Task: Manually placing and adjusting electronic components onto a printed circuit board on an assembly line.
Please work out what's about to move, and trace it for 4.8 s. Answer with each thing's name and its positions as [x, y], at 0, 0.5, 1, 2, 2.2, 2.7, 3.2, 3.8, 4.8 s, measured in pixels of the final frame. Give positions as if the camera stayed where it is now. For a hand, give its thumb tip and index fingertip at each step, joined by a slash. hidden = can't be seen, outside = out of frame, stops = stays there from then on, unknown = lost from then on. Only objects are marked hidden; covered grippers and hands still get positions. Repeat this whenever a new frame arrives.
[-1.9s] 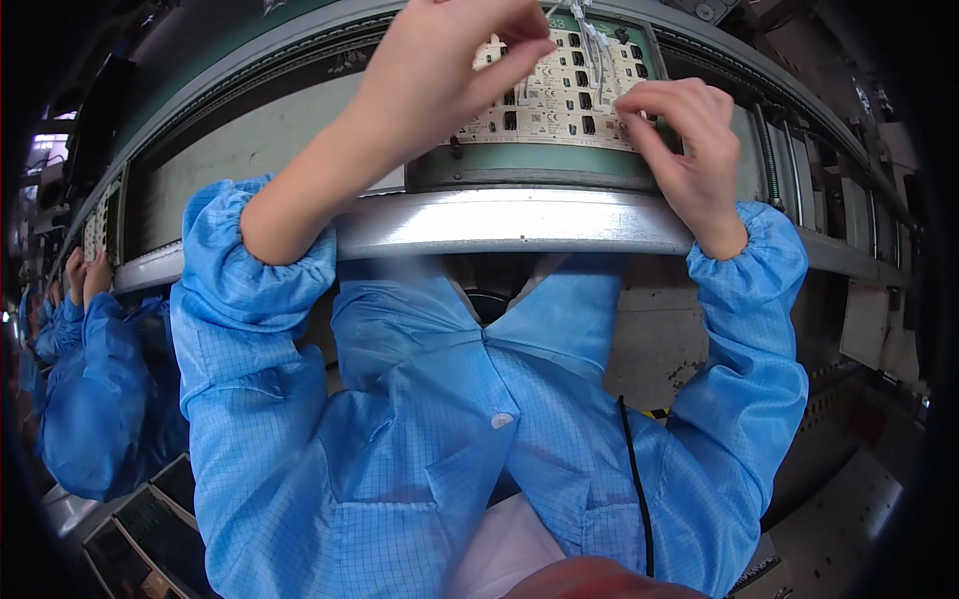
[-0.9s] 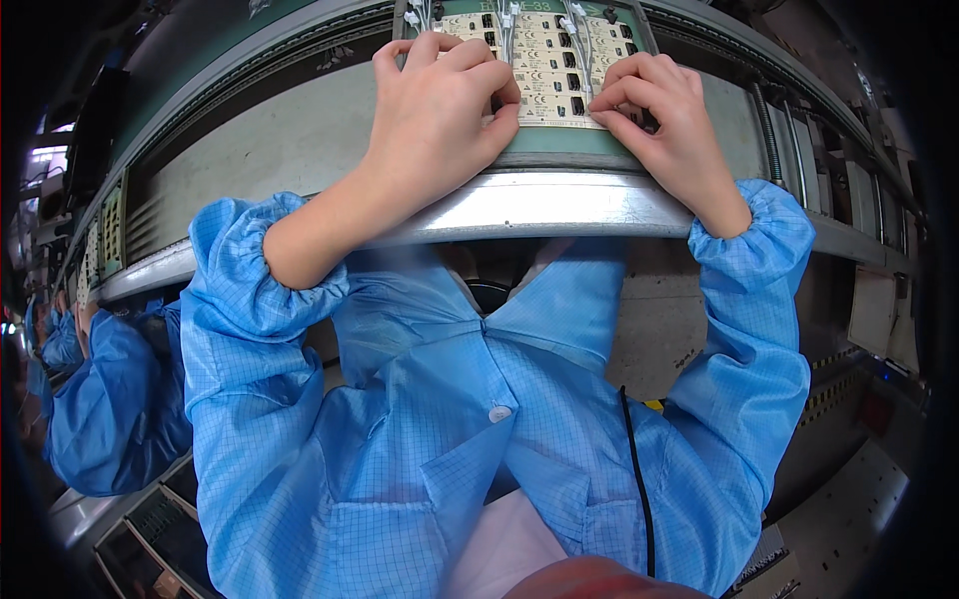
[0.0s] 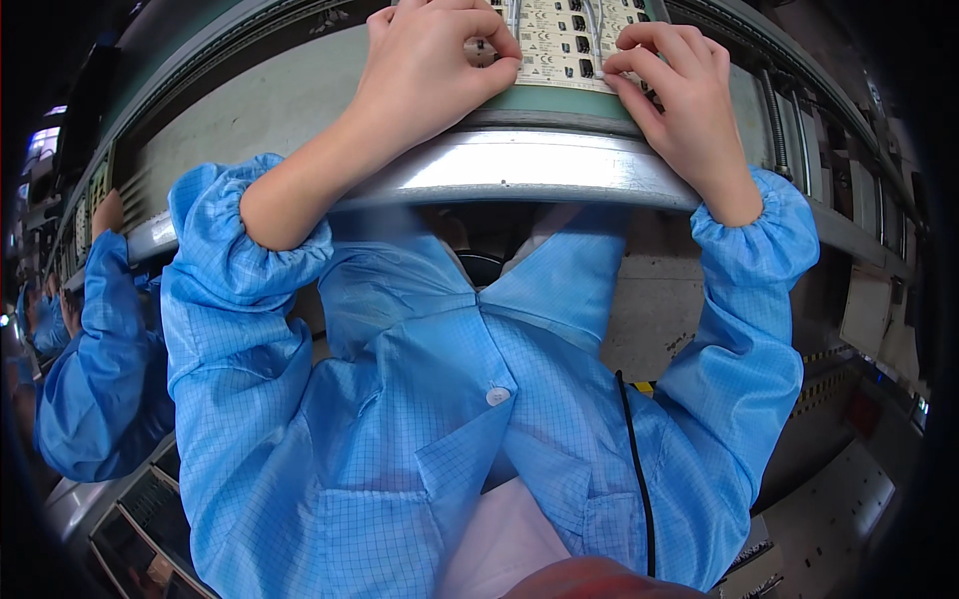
left hand: [506, 68]/[504, 63] [505, 72]/[502, 66] [511, 69]/[506, 62] [517, 67]/[514, 61] [515, 39]/[517, 28] [518, 19]/[519, 8] [521, 20]/[522, 9] [523, 18]/[523, 6] [539, 31]/[573, 51]
right hand: [614, 75]/[614, 63] [619, 83]/[626, 73] [635, 71]/[644, 63] [622, 85]/[631, 73] [564, 99]/[572, 80] [576, 128]/[578, 94] [544, 86]/[542, 68] [580, 81]/[564, 77] [709, 58]/[699, 20]

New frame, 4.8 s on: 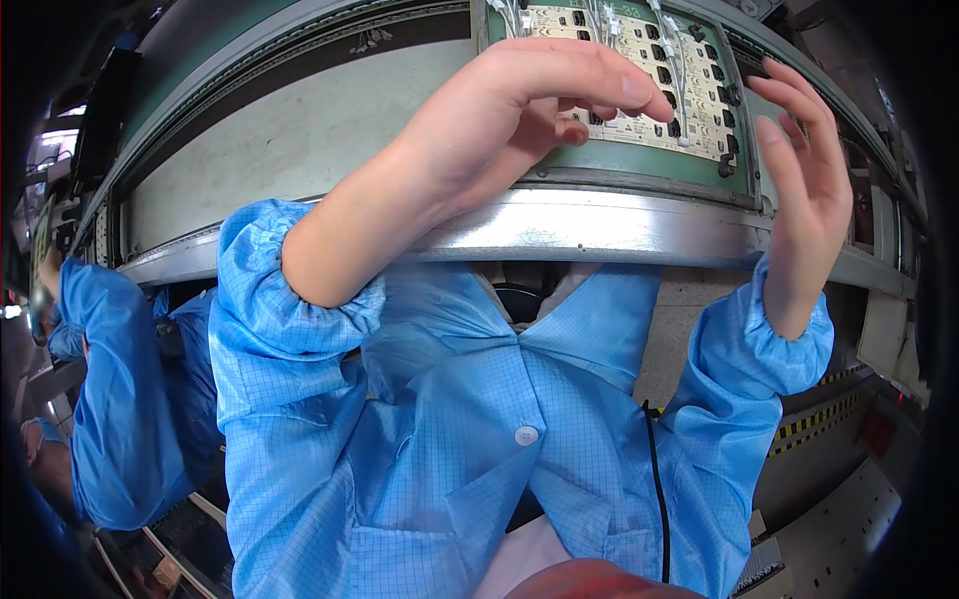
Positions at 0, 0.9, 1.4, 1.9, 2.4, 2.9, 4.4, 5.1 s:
left hand: [633, 87]/[659, 108] [614, 62]/[650, 84] [611, 88]/[631, 92] [575, 131]/[589, 119] [594, 119]/[611, 107] [587, 99]/[611, 85] unknown
right hand: [771, 118]/[763, 76] [709, 148]/[707, 126] [724, 130]/[728, 120] [704, 131]/[708, 124] [698, 133]/[698, 123] [708, 137]/[703, 124] [709, 138]/[699, 125] [773, 138]/[751, 129]

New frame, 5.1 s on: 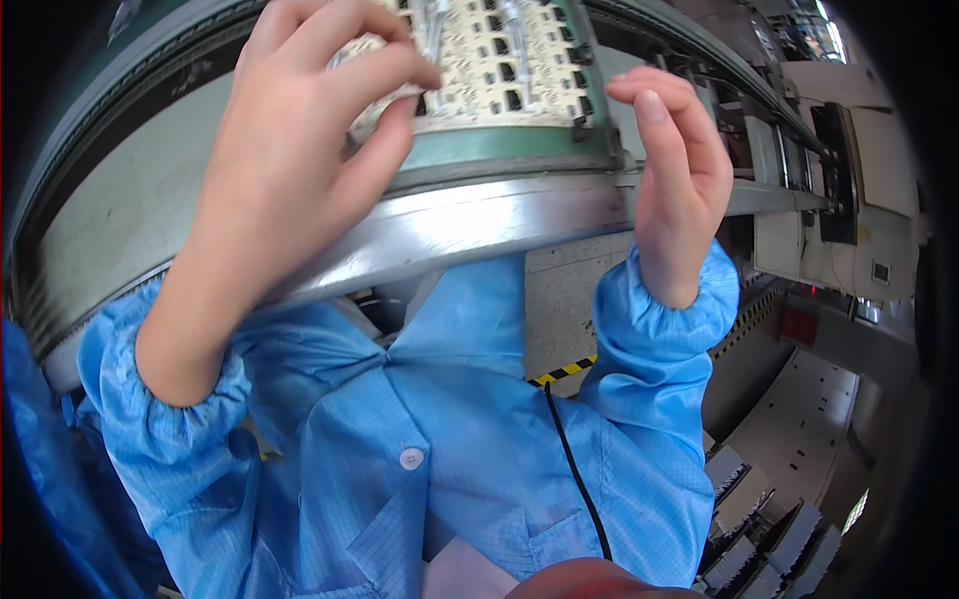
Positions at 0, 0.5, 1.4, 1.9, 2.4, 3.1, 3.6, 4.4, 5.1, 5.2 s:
left hand: [383, 99]/[422, 78] [351, 119]/[391, 94] [639, 248]/[620, 253] [621, 259]/[607, 252] [592, 252]/[582, 245] [378, 93]/[397, 56] [427, 41]/[417, 25] [310, 44]/[323, 30] [295, 163]/[322, 142] [293, 165]/[315, 146]
right hand: [641, 102]/[612, 93] [704, 222]/[687, 198] [654, 232]/[654, 219] [644, 234]/[646, 225] [636, 205]/[638, 195] [608, 124]/[609, 91] [538, 38]/[522, 31] [470, 54]/[431, 46] [486, 118]/[443, 111] [491, 96]/[446, 88]

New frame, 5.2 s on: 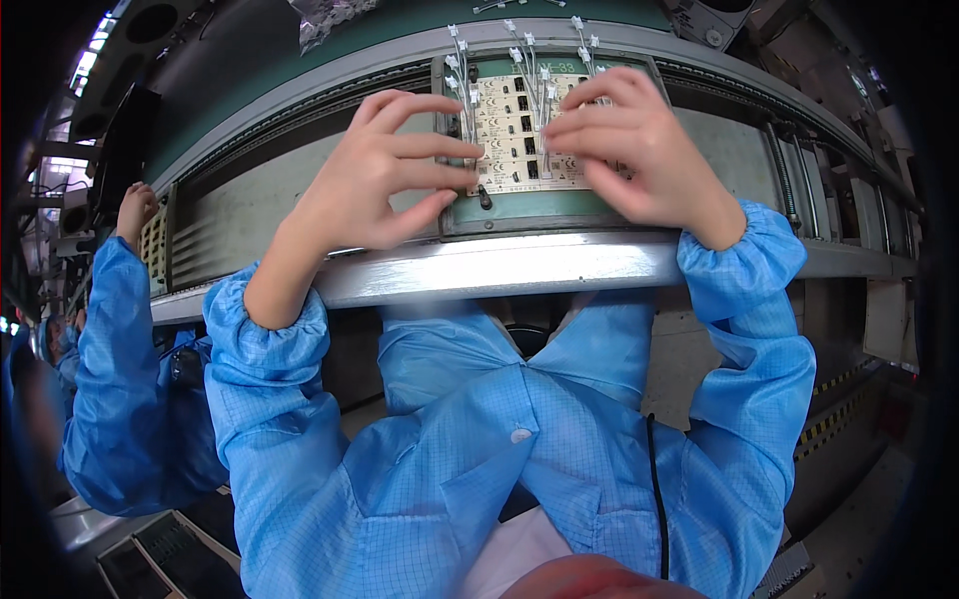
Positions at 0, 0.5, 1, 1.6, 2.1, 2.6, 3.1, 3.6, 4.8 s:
left hand: [440, 198]/[458, 186] [558, 68]/[547, 37] [608, 58]/[600, 42] [601, 57]/[591, 42] [599, 56]/[595, 41] [601, 55]/[589, 48] [591, 50]/[583, 42] [577, 53]/[577, 40] [535, 37]/[532, 24]
right hand: [595, 159]/[560, 150] [610, 36]/[574, 23] [628, 46]/[616, 42] [620, 42]/[614, 41] [624, 45]/[619, 54] [622, 45]/[613, 39] [608, 47]/[610, 51] [589, 36]/[583, 32] [632, 52]/[616, 48]

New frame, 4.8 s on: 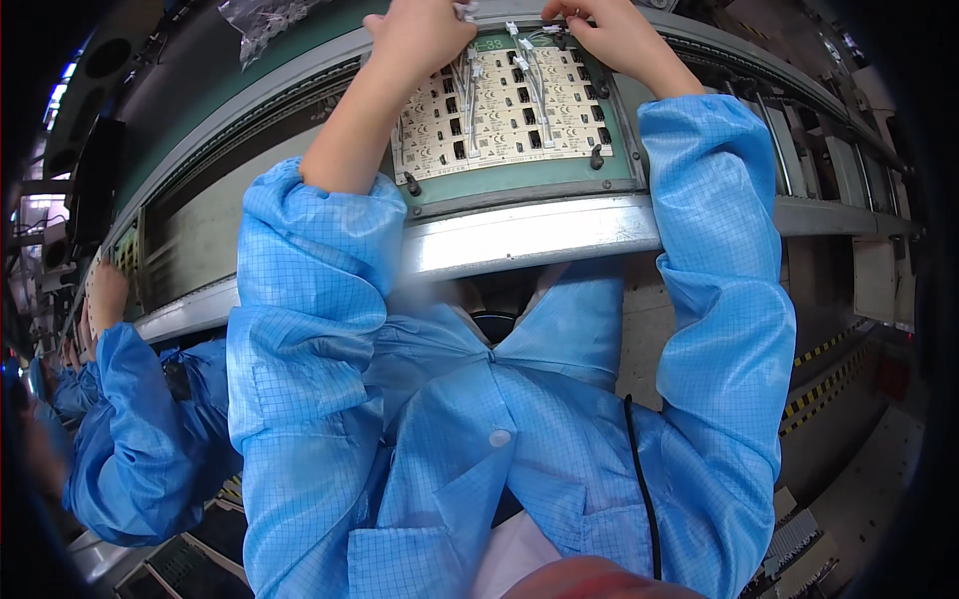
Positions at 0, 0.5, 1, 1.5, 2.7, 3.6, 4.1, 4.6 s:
left hand: [465, 20]/[464, 7] [519, 25]/[526, 18] [483, 31]/[493, 17] [402, 32]/[394, 22] [400, 47]/[418, 40] [379, 55]/[388, 41] [365, 46]/[374, 41] [370, 50]/[387, 52]
right hand: [570, 21]/[553, 19] [552, 37]/[568, 36] [523, 25]/[535, 22] [521, 19]/[514, 15] [453, 30]/[447, 14] [431, 34]/[426, 20] [420, 31]/[418, 15] [425, 41]/[431, 40]

